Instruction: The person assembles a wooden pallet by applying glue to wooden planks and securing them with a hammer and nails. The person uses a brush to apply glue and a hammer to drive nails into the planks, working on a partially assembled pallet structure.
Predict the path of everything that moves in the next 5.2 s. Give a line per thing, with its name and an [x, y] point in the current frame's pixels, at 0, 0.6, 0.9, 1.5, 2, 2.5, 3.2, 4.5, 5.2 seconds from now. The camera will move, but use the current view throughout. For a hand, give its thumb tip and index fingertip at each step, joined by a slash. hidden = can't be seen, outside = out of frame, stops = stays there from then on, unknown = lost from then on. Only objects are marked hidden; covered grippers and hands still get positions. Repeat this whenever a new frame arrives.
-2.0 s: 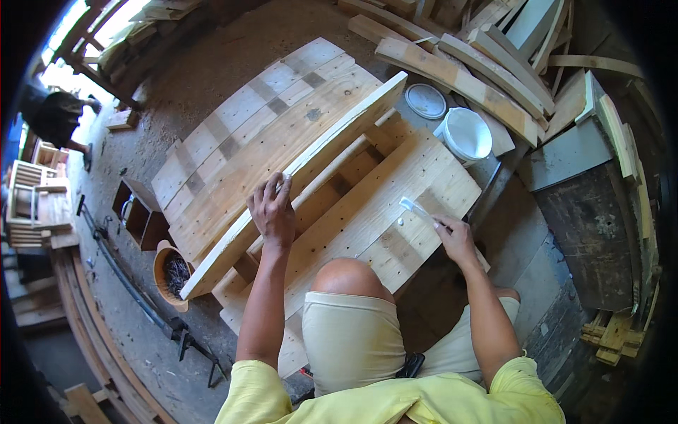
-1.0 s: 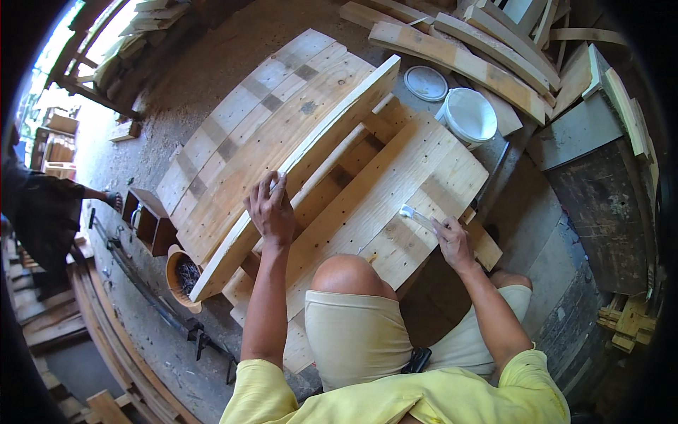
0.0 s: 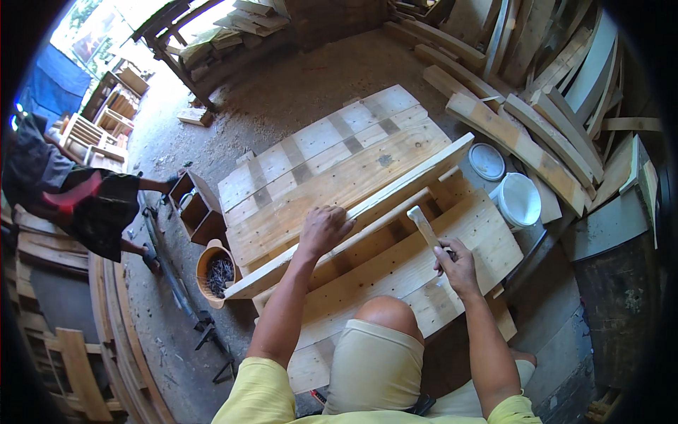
flat wooden glue stick: [429, 234] [395, 219] [399, 210] [393, 222] [404, 206] [412, 195] [415, 202] [428, 193] [549, 214]
long wooden plank with glue-coated edge: [356, 214] [354, 215] [353, 217] [357, 217] [356, 217] [355, 216] [351, 217] [351, 217] [374, 197]
left hand: [354, 222]/[338, 225] [355, 223]/[340, 225] [355, 223]/[342, 224] [359, 222]/[347, 219] [358, 222]/[345, 221] [353, 223]/[340, 222] [353, 224]/[341, 221] [352, 223]/[339, 221] [338, 224]/[327, 223]
right hand: [436, 250]/[433, 247] [405, 232]/[398, 218] [410, 225]/[404, 212] [406, 230]/[399, 217] [415, 219]/[409, 209] [420, 210]/[418, 197] [420, 219]/[415, 205] [441, 206]/[433, 197] [553, 215]/[551, 216]

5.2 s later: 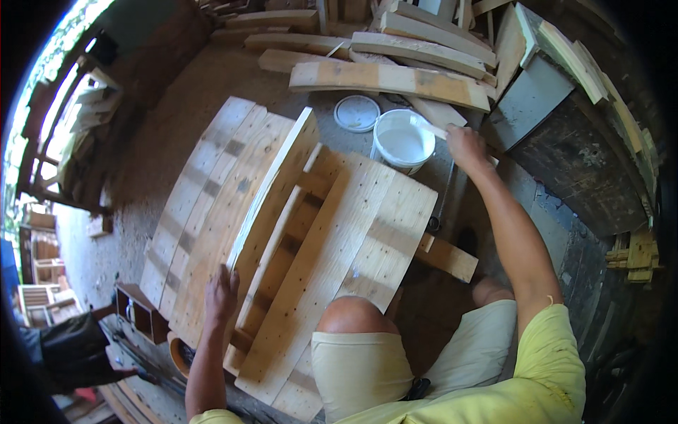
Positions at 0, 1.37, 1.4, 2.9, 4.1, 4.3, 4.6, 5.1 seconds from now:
flat wooden glue stick: [445, 135] [421, 124] [422, 122] [406, 147] [404, 147] [410, 149] [428, 136] [401, 150]
right hand: [449, 134]/[448, 134] [409, 128]/[411, 130] [410, 127]/[411, 128] [393, 139]/[394, 142] [388, 149]/[389, 147] [399, 149]/[402, 148] [423, 137]/[424, 138] [387, 148]/[388, 147]

